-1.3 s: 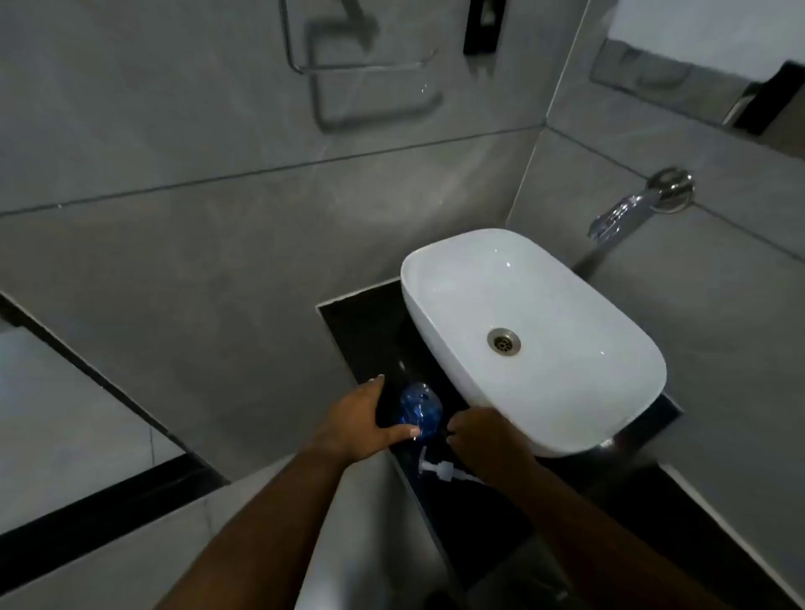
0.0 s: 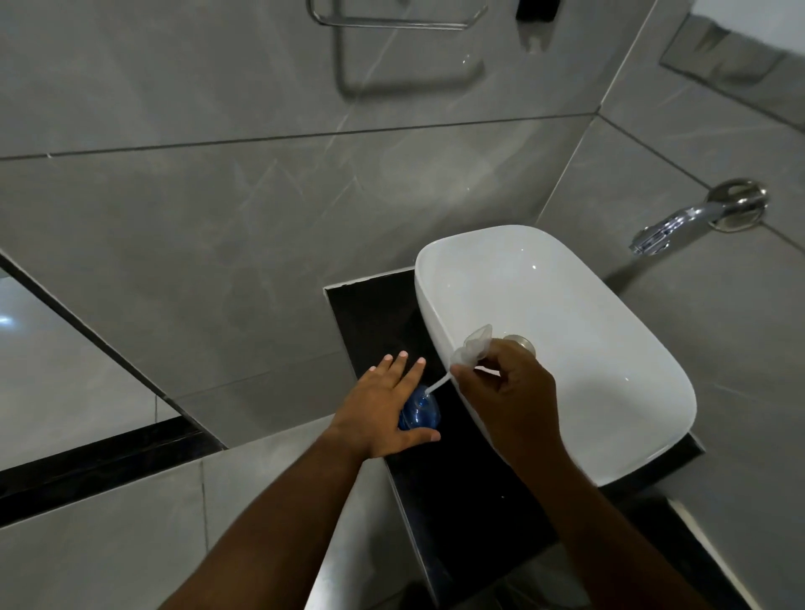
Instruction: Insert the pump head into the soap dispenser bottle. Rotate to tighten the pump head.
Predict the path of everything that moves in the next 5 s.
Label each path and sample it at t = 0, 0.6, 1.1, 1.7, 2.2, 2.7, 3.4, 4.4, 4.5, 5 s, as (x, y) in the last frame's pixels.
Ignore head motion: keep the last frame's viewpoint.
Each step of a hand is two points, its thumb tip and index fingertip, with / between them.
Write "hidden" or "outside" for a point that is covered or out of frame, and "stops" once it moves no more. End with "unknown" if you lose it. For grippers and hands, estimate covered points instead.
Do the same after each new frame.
white pump head: (469, 352) (438, 379) (425, 387) (412, 391) stops
blue soap dispenser bottle: (420, 410) (420, 411) (414, 414) (405, 414) stops
left hand: (438, 433)/(421, 357) (437, 428)/(422, 358) (436, 427)/(419, 359) (426, 426)/(408, 360) stops
right hand: (455, 366)/(471, 354) (428, 394)/(438, 381) (419, 406)/(426, 403) (402, 405)/(412, 394) (416, 407)/(415, 389) (431, 399)/(421, 384) (427, 397)/(412, 382) (412, 407)/(416, 394) (413, 406)/(415, 382) (408, 405)/(406, 384)

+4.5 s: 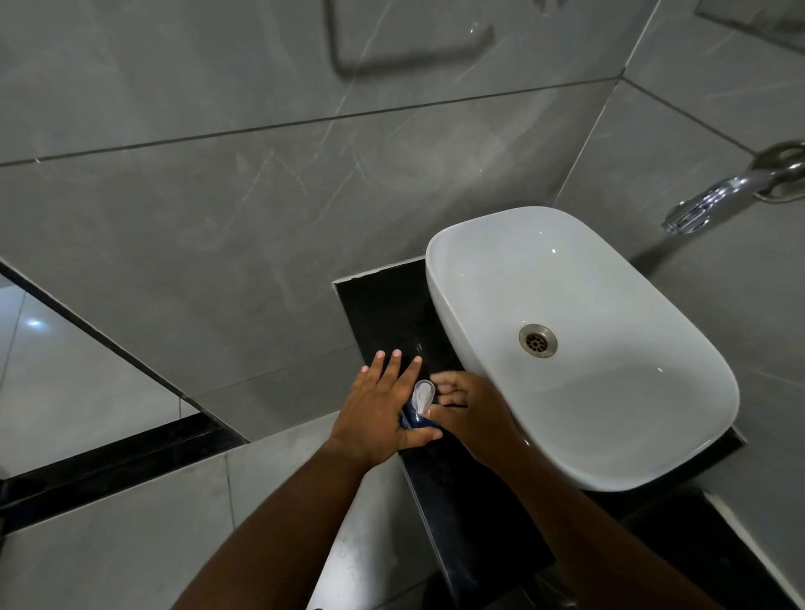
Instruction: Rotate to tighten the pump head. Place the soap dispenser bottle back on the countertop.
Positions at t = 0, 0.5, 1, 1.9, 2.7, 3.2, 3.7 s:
white pump head: (423, 397) (423, 396) (423, 397) (423, 396) (417, 396) (417, 389) (372, 292)
blue soap dispenser bottle: (419, 414) (418, 412) (418, 413) (418, 412) (421, 415) (412, 407) (371, 314)
left hand: (440, 428)/(416, 356) (441, 427)/(417, 355) (440, 427)/(416, 354) (442, 425)/(418, 358) (440, 428)/(415, 358) (435, 422)/(410, 381) (386, 322)/(368, 290)
right hand: (427, 405)/(429, 379) (423, 404)/(419, 382) (422, 403)/(424, 389) (419, 403)/(415, 352) (422, 394)/(424, 382) (427, 406)/(419, 393) (385, 308)/(380, 301)

